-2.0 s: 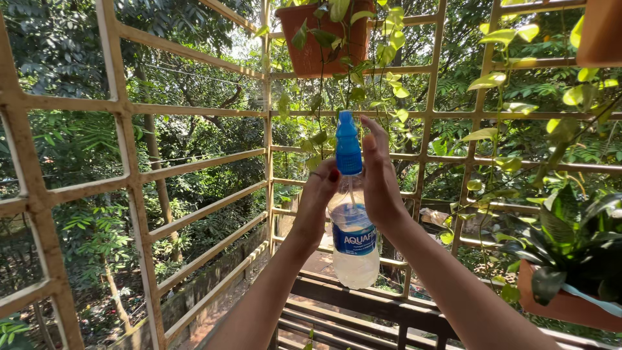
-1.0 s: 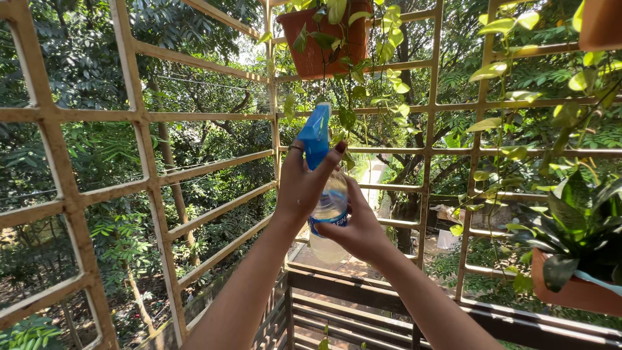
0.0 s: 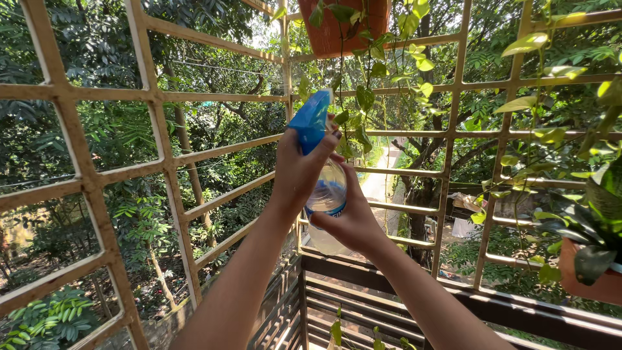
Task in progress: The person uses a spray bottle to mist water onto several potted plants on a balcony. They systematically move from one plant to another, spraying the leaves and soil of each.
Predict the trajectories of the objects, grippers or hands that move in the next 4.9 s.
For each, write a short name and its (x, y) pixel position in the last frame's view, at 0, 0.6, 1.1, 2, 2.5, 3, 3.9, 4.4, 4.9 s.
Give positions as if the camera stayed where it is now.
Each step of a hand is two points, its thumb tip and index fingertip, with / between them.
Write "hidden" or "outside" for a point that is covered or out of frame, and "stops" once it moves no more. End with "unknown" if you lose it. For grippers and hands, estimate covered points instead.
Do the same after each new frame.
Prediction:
clear spray bottle with blue nozzle: (326, 185) (337, 180) (335, 183) (343, 189) (342, 202) (354, 224) (349, 234) (375, 224) (405, 216)
left hand: (333, 135)/(330, 119) (343, 128)/(338, 120) (342, 132)/(336, 136) (341, 123)/(351, 129) (344, 138)/(343, 135) (351, 153)/(365, 151) (371, 177)/(355, 170) (396, 186)/(377, 195) (427, 178)/(408, 186)
right hand: (314, 217)/(329, 158) (327, 215)/(338, 155) (327, 218)/(338, 158) (331, 218)/(347, 166) (331, 227)/(340, 177) (374, 243)/(332, 205) (339, 261)/(336, 228) (356, 253)/(366, 218) (384, 243)/(389, 207)

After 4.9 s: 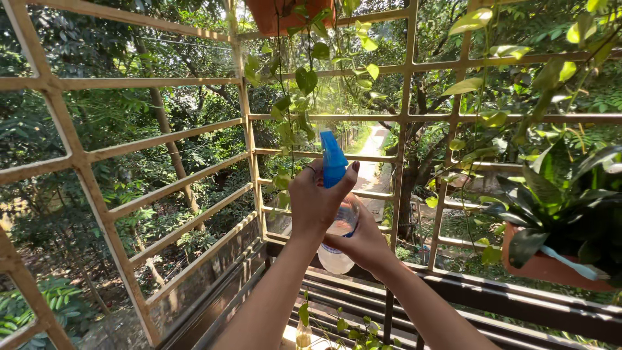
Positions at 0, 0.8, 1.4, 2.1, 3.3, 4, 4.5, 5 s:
clear spray bottle with blue nozzle: (339, 208) (354, 203) (382, 194) (459, 201) (543, 236) (548, 245) (581, 245) outside
trailing vine with light green leaves: (483, 119) (483, 119) (483, 119) (483, 119) (483, 119) (513, 117) (521, 122) (522, 121)
left hand: (356, 168)/(342, 177) (370, 157)/(351, 174) (360, 206)/(349, 177) (458, 249)/(437, 220) (486, 195)/(453, 160) (489, 192)/(477, 179) (507, 202)/(511, 195) (516, 206)/(502, 179)
right hand: (319, 237)/(329, 198) (336, 232)/(339, 194) (370, 224)/(374, 188) (462, 176)/(454, 142) (528, 207)/(544, 170) (528, 209)/(538, 194) (571, 209)/(580, 207) (600, 215)/outside

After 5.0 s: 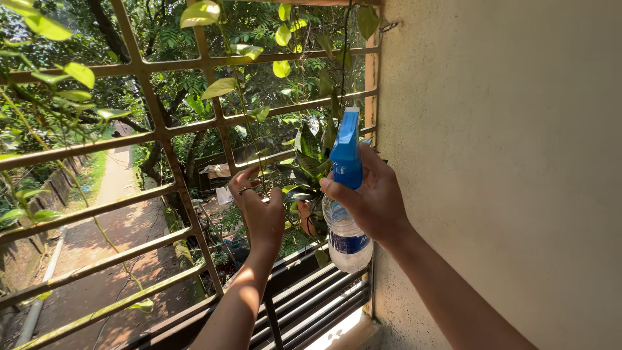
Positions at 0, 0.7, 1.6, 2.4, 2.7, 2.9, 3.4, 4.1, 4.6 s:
clear spray bottle with blue nozzle: (347, 202) (390, 196) (366, 190) (385, 183) (391, 186) (388, 191) (374, 214) (376, 188) (370, 215)
trailing vine with light green leaves: (249, 117) (280, 114) (260, 108) (298, 102) (316, 92) (327, 86) (330, 89) (334, 93) (322, 90)
left hand: (275, 189)/(256, 170) (325, 167)/(310, 147) (301, 155)/(287, 137) (283, 129)/(274, 127) (308, 123)/(310, 108) (331, 112)/(333, 100) (339, 117)/(337, 104) (345, 126)/(339, 114) (330, 122)/(324, 110)
right hand: (324, 184)/(336, 167) (372, 189)/(373, 147) (350, 175)/(353, 144) (372, 155)/(377, 137) (374, 165)/(385, 147) (362, 181)/(384, 177) (350, 204)/(362, 196) (352, 175)/(358, 162) (347, 209)/(359, 202)

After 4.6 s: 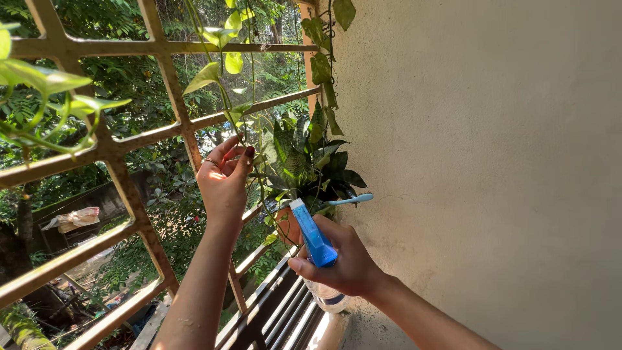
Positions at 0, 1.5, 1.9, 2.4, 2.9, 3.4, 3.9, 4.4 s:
clear spray bottle with blue nozzle: (323, 264) (303, 181) (289, 198) (274, 183) (263, 183) (271, 186) (314, 184) (340, 186)
trailing vine with light green leaves: (233, 115) (214, 128) stops
left hand: (249, 154)/(238, 139) (320, 227)/(298, 191) (255, 153)/(276, 132) (259, 150)/(260, 113) (250, 167)/(235, 115) (266, 180)/(251, 132) (318, 179)/(309, 132) (348, 175)/(337, 140)
right hand: (292, 264)/(304, 249) (274, 188)/(279, 121) (267, 188)/(263, 147) (247, 181)/(250, 136) (234, 199)/(230, 145) (242, 207)/(241, 155) (287, 192)/(295, 146) (317, 185)/(326, 149)

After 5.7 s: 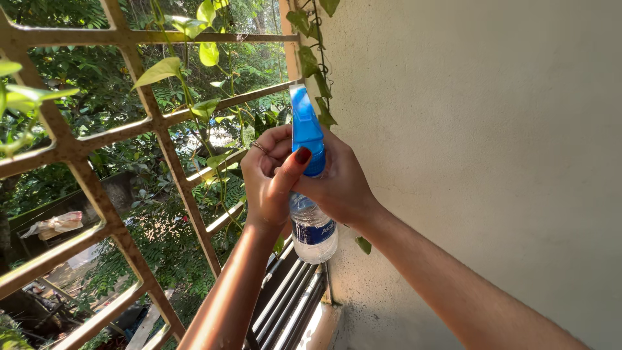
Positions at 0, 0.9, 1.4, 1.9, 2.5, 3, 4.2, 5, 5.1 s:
clear spray bottle with blue nozzle: (310, 187) (269, 233) (257, 255) (272, 285) (276, 313) (277, 340) outside outside outside
trailing vine with light green leaves: (196, 109) (196, 109) (170, 118) (178, 131) (183, 139) (169, 155) (176, 244) (190, 237) (191, 235)
left hand: (303, 153)/(299, 130) (196, 163)/(180, 150) (214, 163)/(208, 151) (219, 179)/(214, 166) (217, 200)/(221, 190) (212, 215)/(214, 201) (181, 297)/(174, 287) (199, 281)/(187, 275) (205, 280)/(182, 273)
right hand: (281, 177)/(285, 142) (231, 231)/(239, 196) (222, 262)/(234, 237) (244, 287)/(244, 246) (250, 315)/(249, 279) (246, 337)/(248, 304) outside outside outside

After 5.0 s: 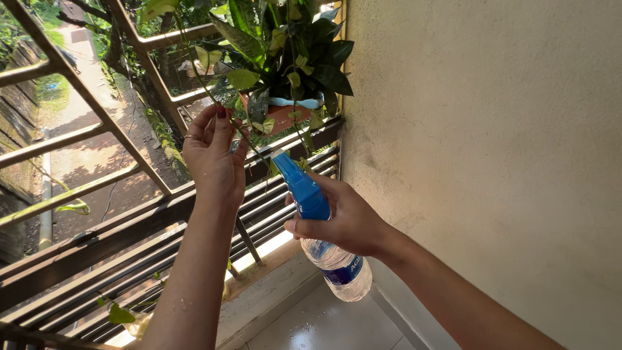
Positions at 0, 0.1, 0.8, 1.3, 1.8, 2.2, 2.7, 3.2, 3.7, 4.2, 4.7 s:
clear spray bottle with blue nozzle: (325, 233) (329, 235) (395, 191) (414, 189) (448, 204) (472, 204) (506, 234) (514, 214) (523, 163) (561, 108) (586, 87)
trailing vine with light green leaves: (192, 60) (195, 60) (276, 3) stops
trailing vine with dark stem and olive leaves: (294, 60) (294, 60) (294, 60) (294, 60) (434, 39) (471, 28) outside outside outside (505, 1) (516, 12)
left hand: (223, 115)/(218, 110) (227, 116)/(213, 107) (305, 92)/(295, 70) (390, 74)/(373, 61) (443, 59)/(434, 56) (475, 53)/(469, 48) (462, 2)/outside (470, 13)/(463, 9) (489, 32)/(479, 30) (498, 61)/(495, 52) (502, 70)/(500, 61)
right hand: (288, 229)/(289, 200) (294, 227)/(291, 196) (363, 162)/(373, 144) (398, 157)/(401, 128) (418, 175)/(434, 165) (443, 165)/(454, 156) (477, 202)/(495, 191) (495, 184)/(503, 147) (491, 134)/(503, 100) (524, 60)/(532, 28) (548, 34)/(579, 13)

